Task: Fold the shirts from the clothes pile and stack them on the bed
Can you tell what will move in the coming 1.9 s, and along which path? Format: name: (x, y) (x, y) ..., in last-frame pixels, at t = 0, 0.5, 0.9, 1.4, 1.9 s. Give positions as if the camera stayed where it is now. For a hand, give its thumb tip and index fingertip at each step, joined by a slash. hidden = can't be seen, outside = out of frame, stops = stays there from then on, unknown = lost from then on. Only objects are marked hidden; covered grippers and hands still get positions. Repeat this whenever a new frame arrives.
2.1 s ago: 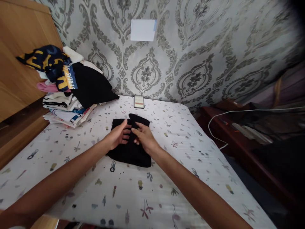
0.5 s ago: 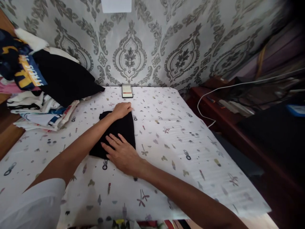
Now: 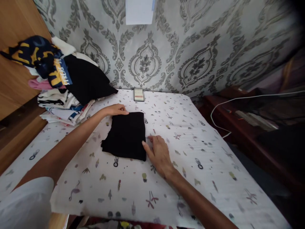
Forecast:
folded black shirt: (126, 135) (129, 133) (131, 133) (141, 131) (176, 104)
right hand: (143, 140)/(146, 138) (145, 138)/(153, 141) (143, 137)/(144, 137) (158, 137)/(159, 135) (193, 103)/(195, 102)

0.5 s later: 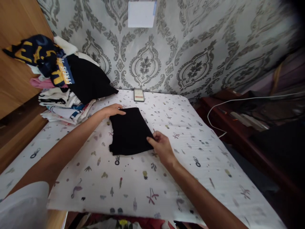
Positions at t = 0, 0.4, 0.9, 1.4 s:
folded black shirt: (130, 132) (132, 132) (142, 130) (175, 104)
right hand: (146, 136)/(153, 140) (144, 135)/(145, 136) (159, 135)/(159, 134) (192, 104)/(193, 103)

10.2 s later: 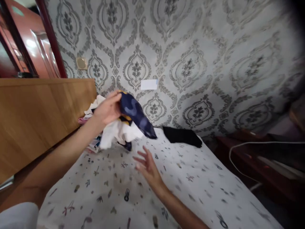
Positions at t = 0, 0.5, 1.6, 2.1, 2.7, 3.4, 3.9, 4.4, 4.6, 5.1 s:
navy and yellow patterned garment: (133, 113) (147, 161) (152, 161) (128, 134) (101, 105) stops
white sleeveless shirt with black lettering: (119, 132) (137, 179) (169, 196) (167, 187) (165, 187) (173, 155) (160, 144) (168, 144) (157, 134) (151, 150)
left hand: (125, 94)/(123, 96) (138, 169)/(137, 171) (137, 154)/(138, 154) unknown
right hand: (138, 162)/(141, 146) (171, 169)/(171, 168) (205, 176)/(194, 177) (202, 182)/(195, 174) (182, 176)/(187, 177) (186, 120)/(184, 121) (183, 106)/(181, 109) (195, 103)/(193, 104) (201, 107)/(201, 107) (205, 155)/(201, 149)

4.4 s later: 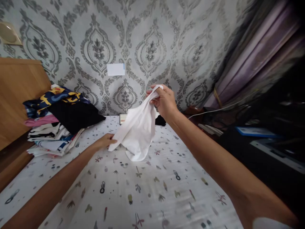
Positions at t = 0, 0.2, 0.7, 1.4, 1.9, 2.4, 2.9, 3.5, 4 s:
white sleeveless shirt with black lettering: (138, 129) (128, 122) (123, 138) (122, 154) (121, 153) (121, 159) stops
left hand: (118, 142)/(117, 142) (100, 113)/(98, 112) (90, 147)/(91, 148) (88, 173)/(87, 177) (102, 175)/(111, 169) (113, 159)/(114, 160) (100, 134)/(100, 132) (103, 134)/(100, 136) unknown
right hand: (154, 85)/(153, 88) (161, 90)/(160, 90) (165, 131)/(163, 127) (168, 163)/(164, 164) (143, 178)/(138, 178) (143, 174)/(140, 175) (138, 170)/(133, 164) (127, 144)/(125, 139) (102, 135)/(101, 129)

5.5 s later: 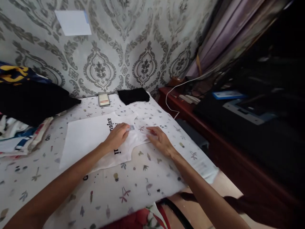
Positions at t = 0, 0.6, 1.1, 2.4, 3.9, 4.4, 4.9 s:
left hand: (128, 132)/(131, 130) (135, 139)/(136, 130) (135, 138)/(136, 130) (86, 119)/(83, 122) (82, 128)/(77, 122) (91, 126)/(88, 119) (137, 115)/(140, 114)
right hand: (147, 135)/(145, 129) (153, 139)/(147, 137) (135, 113)/(136, 114) (126, 126)/(124, 119) (107, 142)/(106, 131) (146, 134)/(148, 131) (149, 137)/(153, 138)

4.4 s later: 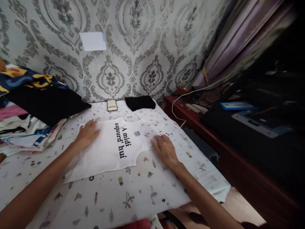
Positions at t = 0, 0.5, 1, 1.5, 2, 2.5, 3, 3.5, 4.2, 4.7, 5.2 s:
white sleeveless shirt with black lettering: (109, 145) (110, 142) (108, 145) (100, 148) (99, 148) (99, 148) (99, 148) (100, 148) (110, 145) stops
left hand: (99, 129)/(97, 122) (143, 121)/(146, 120) (122, 113)/(120, 111) (107, 123)/(104, 122) (122, 131)/(125, 126) (123, 129)/(124, 121) (88, 122)/(89, 118) (82, 127)/(81, 126) (108, 117)/(108, 113) (111, 118)/(112, 118) (111, 122)/(117, 119)
right hand: (152, 140)/(153, 137) (154, 143)/(158, 145) (134, 139)/(134, 135) (102, 156)/(99, 152) (109, 157)/(110, 145) (109, 162)/(109, 147) (109, 159)/(106, 150) (70, 182)/(70, 175) (110, 163)/(105, 159) (114, 167)/(111, 164) (112, 166)/(111, 166)

